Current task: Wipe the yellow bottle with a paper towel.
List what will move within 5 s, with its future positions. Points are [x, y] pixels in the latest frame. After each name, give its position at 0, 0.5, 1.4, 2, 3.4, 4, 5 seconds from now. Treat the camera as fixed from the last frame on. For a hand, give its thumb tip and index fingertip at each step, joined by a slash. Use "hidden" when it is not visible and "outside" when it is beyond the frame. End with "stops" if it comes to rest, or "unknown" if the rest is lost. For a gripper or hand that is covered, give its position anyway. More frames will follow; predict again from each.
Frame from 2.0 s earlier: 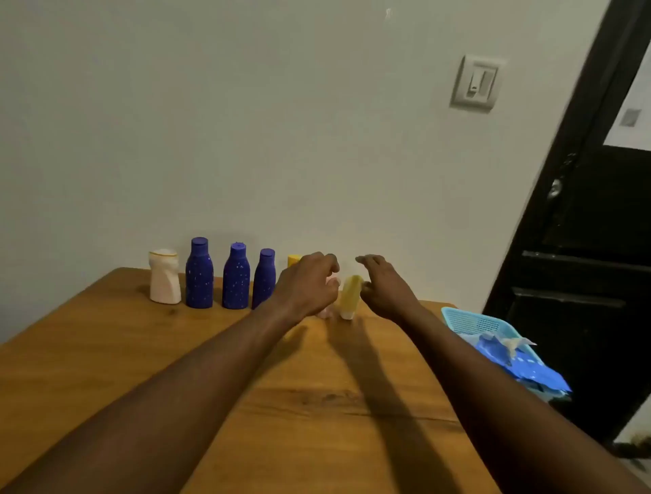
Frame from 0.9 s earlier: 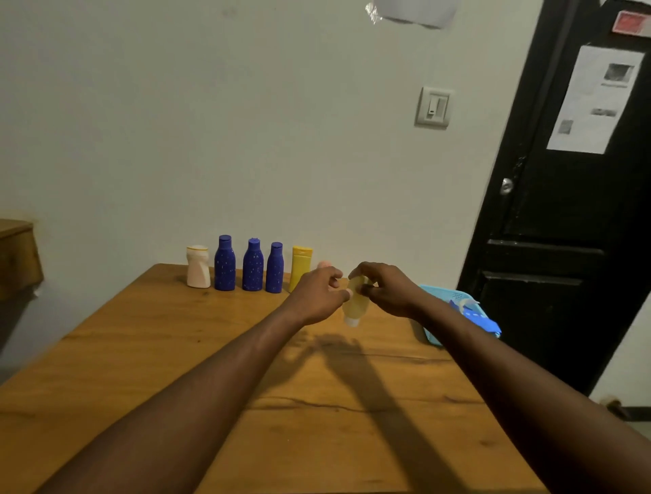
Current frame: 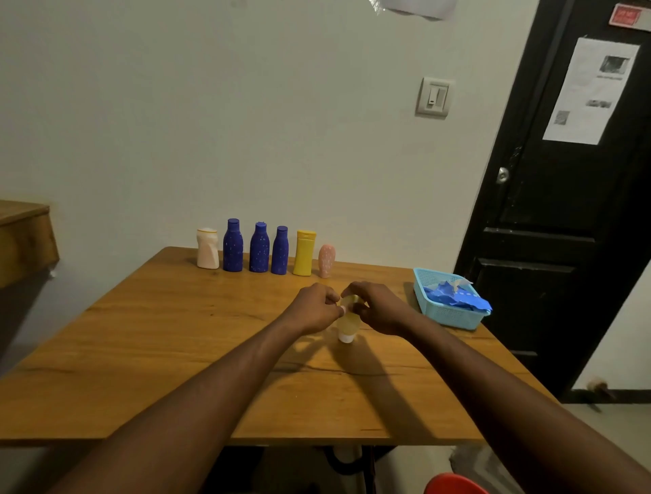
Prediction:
pale yellow squeeze bottle with white cap: [348, 320] [349, 320] [350, 316] [350, 316] [350, 316] [348, 315] [322, 287]
white paper towel: [459, 284] [459, 284] [459, 284] [456, 280] [376, 319] [364, 317] [337, 301]
left hand: [344, 307]/[340, 295] [352, 293]/[349, 276] [443, 303]/[445, 283] [449, 307]/[448, 295] [342, 307]/[337, 289] [347, 322]/[347, 310] [323, 288]/[318, 278]
right hand: [353, 307]/[344, 295] [360, 296]/[355, 278] [463, 290]/[455, 274] [459, 281]/[455, 278] [376, 295]/[379, 297] [361, 302]/[360, 302] [339, 282]/[335, 281]

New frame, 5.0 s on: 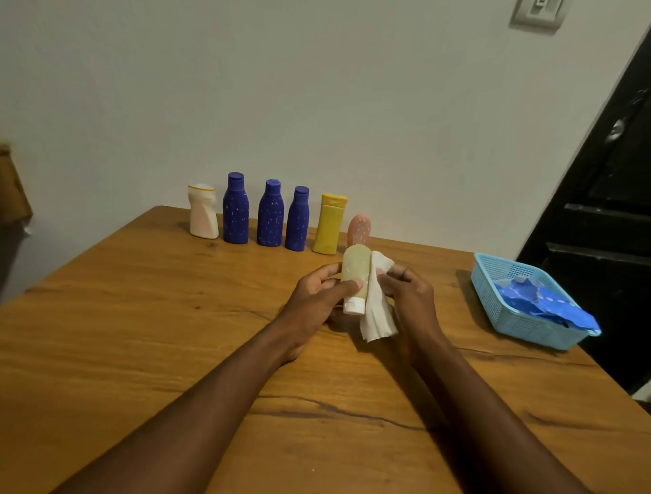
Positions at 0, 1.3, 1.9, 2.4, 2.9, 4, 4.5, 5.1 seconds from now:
pale yellow squeeze bottle with white cap: [356, 278] [355, 293] [356, 283] [355, 284] [362, 287] [360, 293] [363, 294] [357, 292]
white paper towel: [377, 300] [372, 289] [350, 282] [343, 306] [349, 290] [373, 274] [375, 273] [353, 305]
left hand: [359, 282]/[351, 265] [355, 287]/[364, 279] [341, 297]/[356, 279] [340, 301]/[359, 282] [344, 307]/[361, 285] [363, 301]/[368, 287] [362, 299]/[369, 292] [357, 290]/[366, 295]
right hand: [382, 274]/[376, 271] [379, 285]/[373, 270] [362, 299]/[354, 283] [356, 313]/[343, 301] [367, 300]/[354, 292] [383, 286]/[376, 272] [389, 285]/[381, 272] [360, 295]/[354, 295]

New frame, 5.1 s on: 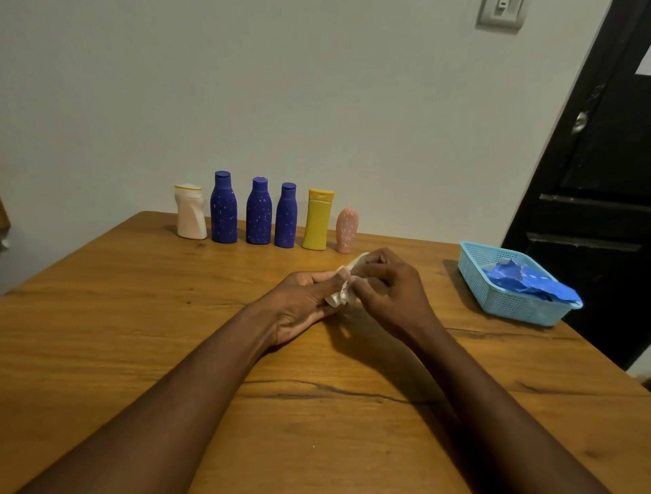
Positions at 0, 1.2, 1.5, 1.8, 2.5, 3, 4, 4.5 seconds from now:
pale yellow squeeze bottle with white cap: [349, 277] [348, 277] [343, 278] [348, 272] [338, 269] [343, 281] [339, 281] [338, 279]
white paper towel: [346, 288] [361, 266] [349, 263] [370, 265] [346, 276] [352, 262] [356, 270] [355, 269]
left hand: [348, 273]/[357, 280] [344, 265]/[348, 277] [337, 263]/[344, 274] [340, 260]/[345, 273] [334, 246]/[353, 259] [335, 260]/[350, 269] [330, 266]/[343, 273] [324, 265]/[338, 270]
right hand: [352, 277]/[346, 278] [373, 268]/[366, 257] [351, 280]/[339, 267] [376, 265]/[373, 255] [350, 273]/[342, 260] [361, 264]/[354, 249] [362, 269]/[356, 259] [366, 269]/[360, 260]

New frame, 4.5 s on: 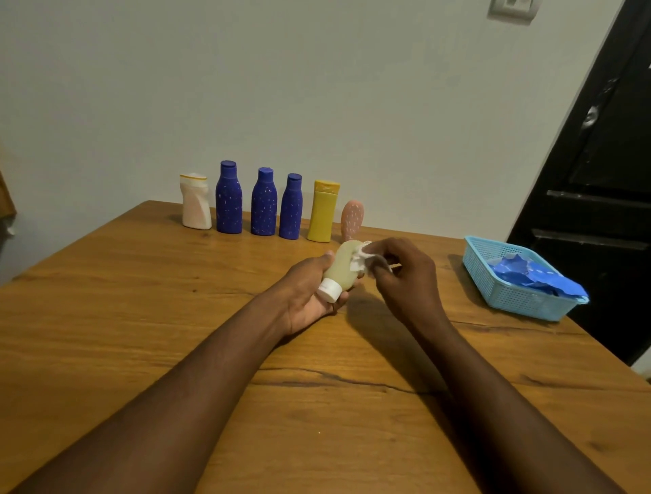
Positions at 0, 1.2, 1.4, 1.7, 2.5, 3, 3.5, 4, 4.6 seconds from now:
pale yellow squeeze bottle with white cap: [343, 270] [342, 275] [343, 258] [354, 275] [350, 275] [350, 275] [352, 277] [349, 270] [333, 257]
white paper towel: [361, 260] [347, 264] [329, 282] [381, 253] [365, 249] [364, 248] [361, 252] [371, 261] [333, 291]
left hand: [330, 255]/[343, 261] [339, 258]/[355, 261] [337, 257]/[351, 257] [351, 263]/[360, 260] [344, 260]/[356, 259] [352, 259]/[356, 250] [352, 256]/[365, 250] [340, 249]/[350, 246] [327, 243]/[334, 248]
right hand: [372, 260]/[366, 251] [354, 280]/[338, 263] [338, 296]/[322, 279] [379, 260]/[375, 243] [371, 261]/[366, 245] [379, 257]/[365, 237] [373, 264]/[361, 240] [373, 264]/[370, 249] [338, 289]/[331, 278]

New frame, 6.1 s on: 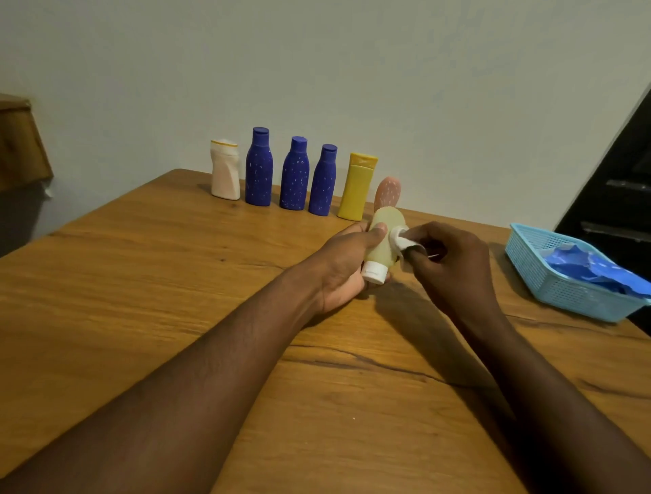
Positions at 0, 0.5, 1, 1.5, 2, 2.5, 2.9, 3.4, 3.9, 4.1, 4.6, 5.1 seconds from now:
pale yellow squeeze bottle with white cap: [384, 243] [378, 251] [394, 256] [380, 248] [378, 249] [384, 246] [371, 238] [380, 258] [369, 268] [371, 265] [371, 247] [380, 260]
white paper towel: [402, 242] [392, 241] [417, 220] [388, 237] [376, 261] [421, 223] [353, 262] [404, 231] [386, 234] [394, 231] [370, 251] [404, 233]
left hand: [382, 230]/[388, 227] [378, 235]/[385, 234] [389, 239]/[398, 233] [386, 232]/[392, 228] [390, 239]/[394, 236] [396, 235]/[391, 223] [365, 228]/[376, 223] [380, 226]/[396, 221] [365, 215]/[380, 238] [371, 212]/[390, 237] [374, 224]/[389, 237] [385, 236]/[392, 243]
right hand: [407, 246]/[403, 232] [395, 256]/[386, 238] [418, 236]/[415, 220] [389, 250]/[382, 238] [380, 263]/[377, 255] [421, 229]/[418, 214] [360, 281]/[346, 264] [399, 246]/[398, 226] [373, 243]/[378, 228] [373, 239]/[385, 220] [373, 258]/[362, 250] [404, 241]/[398, 229]

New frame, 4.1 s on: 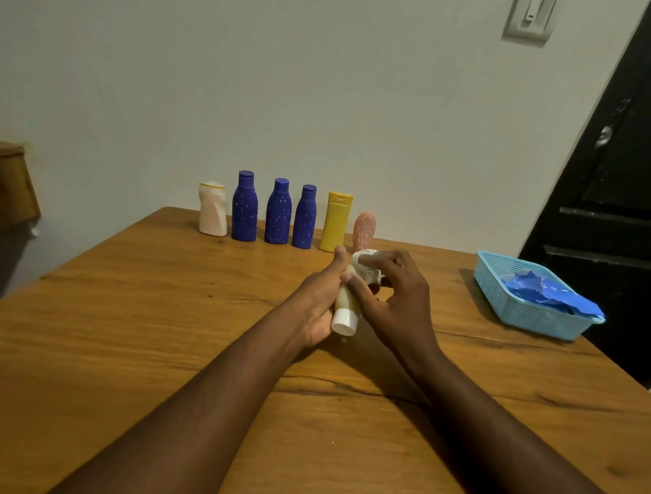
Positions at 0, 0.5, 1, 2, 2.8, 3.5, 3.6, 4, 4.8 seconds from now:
pale yellow squeeze bottle with white cap: [348, 296] [348, 280] [356, 291] [347, 291] [331, 272] [327, 273] [327, 272] [325, 270] [334, 258]
white paper towel: [366, 267] [345, 285] [376, 267] [358, 270] [346, 288] [342, 276] [335, 279] [340, 271] [347, 291]
left hand: [346, 249]/[365, 271] [350, 260]/[364, 270] [359, 270]/[367, 275] [351, 266]/[360, 269] [328, 252]/[330, 266] [328, 254]/[328, 269] [328, 255]/[329, 272] [332, 258]/[338, 271] [333, 245]/[331, 244]
right hand: [348, 274]/[358, 257] [348, 292]/[338, 284] [376, 274]/[370, 263] [357, 283]/[348, 272] [345, 304]/[334, 292] [340, 297]/[334, 284] [332, 305]/[324, 290] [336, 302]/[327, 286] [356, 296]/[345, 289]

